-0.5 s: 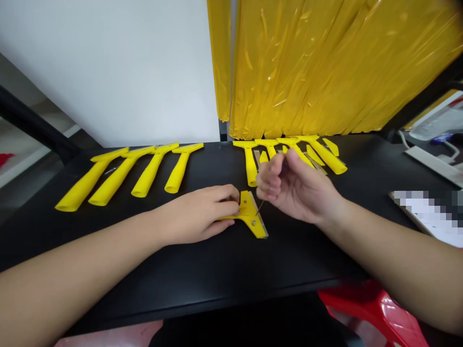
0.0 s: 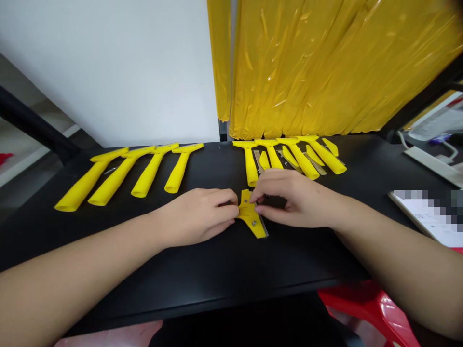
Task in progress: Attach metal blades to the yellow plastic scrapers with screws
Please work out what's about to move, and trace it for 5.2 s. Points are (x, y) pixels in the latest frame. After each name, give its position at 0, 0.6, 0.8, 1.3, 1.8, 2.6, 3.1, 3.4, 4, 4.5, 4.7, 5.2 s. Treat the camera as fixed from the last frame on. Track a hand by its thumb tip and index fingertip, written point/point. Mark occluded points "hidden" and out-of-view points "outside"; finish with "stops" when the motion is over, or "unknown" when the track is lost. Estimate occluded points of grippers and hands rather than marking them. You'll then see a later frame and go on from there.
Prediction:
yellow plastic scraper handle: (223, 213) (225, 213) (224, 214) (225, 212) (225, 211) (219, 207) (213, 216) (214, 220) (213, 214) (217, 208) (217, 209) (223, 213)
small red-handled screwdriver: (273, 201) (276, 207) (278, 202) (269, 180) (267, 181) (272, 170) (269, 182) (266, 194) (287, 214) (281, 207) stops
tiny silver screw: (254, 223) (260, 215) (270, 206) (270, 206) (270, 206) (270, 206) hidden hidden hidden hidden hidden hidden
left hand: (233, 219)/(233, 220) (234, 219)/(233, 219) (234, 220)/(236, 219) (237, 219)/(239, 217) (237, 216)/(241, 216) (230, 200)/(238, 194) (235, 195)/(240, 193) (238, 199)/(242, 194) (236, 191)/(243, 186) (234, 184)/(238, 180) (235, 184)/(239, 181) (240, 186)/(240, 183)
right hand: (257, 212)/(252, 209) (267, 216)/(267, 221) (274, 207)/(272, 210) (274, 168)/(264, 175) (267, 171)/(263, 179) (275, 148)/(272, 162) (253, 193)/(265, 189) (249, 207)/(260, 199) (249, 192)/(250, 194) (251, 182)/(251, 185) stops

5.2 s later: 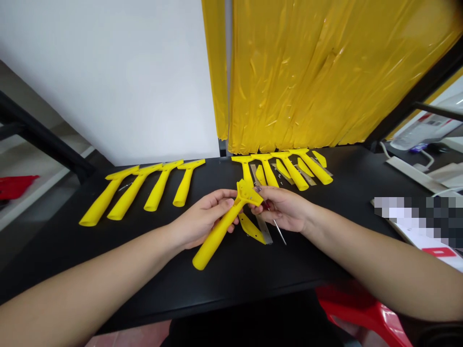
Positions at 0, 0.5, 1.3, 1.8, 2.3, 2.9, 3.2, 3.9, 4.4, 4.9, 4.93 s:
yellow plastic scraper handle: (225, 224) (210, 213) (214, 189) (221, 180) (222, 178) (223, 177) (217, 179) (203, 157) stops
yellow plastic clamp plate: (251, 228) (251, 228) (251, 228) (251, 228) (245, 222) (235, 213) (235, 216) (225, 201) (225, 178) (227, 184) (227, 184)
metal scraper blade: (264, 227) (264, 227) (264, 227) (264, 227) (258, 214) (249, 210) (244, 208) (231, 196) (233, 189) (234, 182) (234, 182)
small red-handled screwdriver: (273, 218) (285, 198) (304, 208) (316, 210) stops
left hand: (239, 200)/(240, 196) (229, 194)/(223, 187) (224, 188)/(223, 182) (232, 176)/(229, 167) (222, 169)/(227, 165) (227, 191)/(231, 189) (222, 194)/(221, 195) (197, 156)/(198, 161) (195, 156)/(195, 160) stops
right hand: (250, 195)/(251, 198) (281, 208)/(282, 207) (300, 208)/(294, 205) (274, 249)/(268, 226) (243, 257)/(244, 216) (233, 243)/(230, 213) (236, 241)/(236, 209) (219, 222)/(220, 199) (211, 190)/(222, 174) (243, 241)/(249, 208) (249, 241)/(257, 208)

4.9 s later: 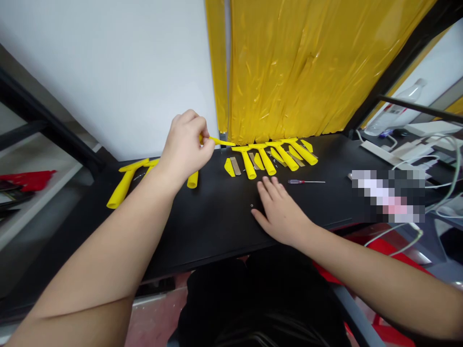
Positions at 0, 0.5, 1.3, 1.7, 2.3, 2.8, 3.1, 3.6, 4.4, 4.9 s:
yellow plastic scraper handle: (211, 141) (213, 143) (213, 145) (215, 150) (222, 163) (227, 161) (227, 161) (225, 161) (226, 160) (228, 164)
left hand: (205, 139)/(205, 142) (205, 141)/(206, 143) (207, 142)/(210, 145) (209, 147)/(213, 150) (220, 168)/(223, 170) (230, 178)/(230, 175) (230, 177)/(231, 173) (226, 175)/(228, 174) (230, 180)/(233, 179) (215, 161)/(211, 158)
right hand: (253, 211)/(257, 186) (252, 212)/(245, 193) (251, 215)/(238, 197) (250, 187)/(240, 177) (254, 162)/(247, 160) (255, 167)/(250, 165) (254, 168)/(250, 165) (229, 188)/(224, 177) (248, 175)/(242, 169) (259, 163)/(254, 159)

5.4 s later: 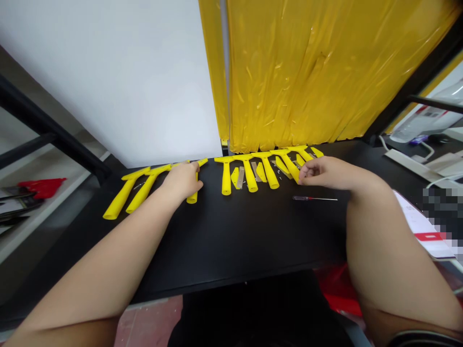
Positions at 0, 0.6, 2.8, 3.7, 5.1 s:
small red-handled screwdriver: (312, 199) (302, 200) hidden (289, 163) (262, 192)
yellow scraper with blade: (194, 180) (213, 178) (242, 226) (248, 222) (249, 225)
left hand: (199, 182)/(198, 172) (204, 193)/(209, 174) (234, 225)/(245, 216) (239, 222)/(248, 217) (242, 227)/(249, 222)
right hand: (298, 185)/(301, 183) (291, 199)/(297, 196) unknown

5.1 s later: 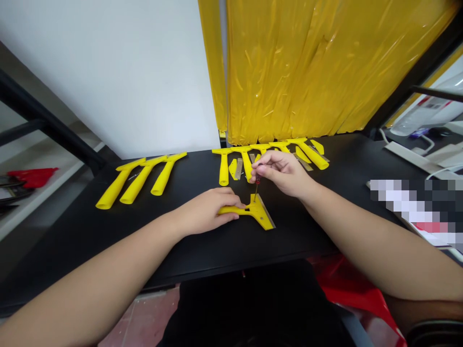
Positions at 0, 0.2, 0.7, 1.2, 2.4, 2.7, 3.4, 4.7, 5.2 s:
small red-handled screwdriver: (258, 178) (257, 178) (261, 175) (258, 183) (259, 178) (257, 185) (264, 182) (263, 195) (263, 197)
right hand: (257, 170)/(257, 171) (259, 164)/(250, 167) (262, 152)/(259, 163) (258, 154)/(262, 161) (259, 156)/(257, 169) (258, 159)/(263, 164) (266, 155)/(267, 170) (266, 193)/(270, 190) (267, 193)/(270, 192)

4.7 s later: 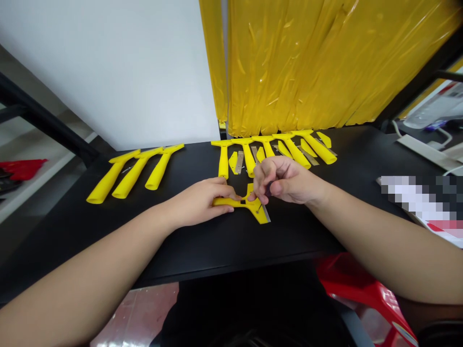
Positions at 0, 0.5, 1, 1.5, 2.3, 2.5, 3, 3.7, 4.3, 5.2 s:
small red-handled screwdriver: (266, 192) (267, 194) (261, 195) (262, 192) (263, 191) (270, 188) (268, 186) (264, 190) (269, 184) (301, 202)
right hand: (271, 190)/(275, 186) (272, 191)/(274, 189) (265, 174)/(264, 179) (268, 171)/(266, 187) (269, 167)/(266, 180) (264, 162)/(268, 191) (270, 155)/(260, 178) (266, 168)/(269, 184) (266, 156)/(259, 183) (300, 213)/(293, 195)

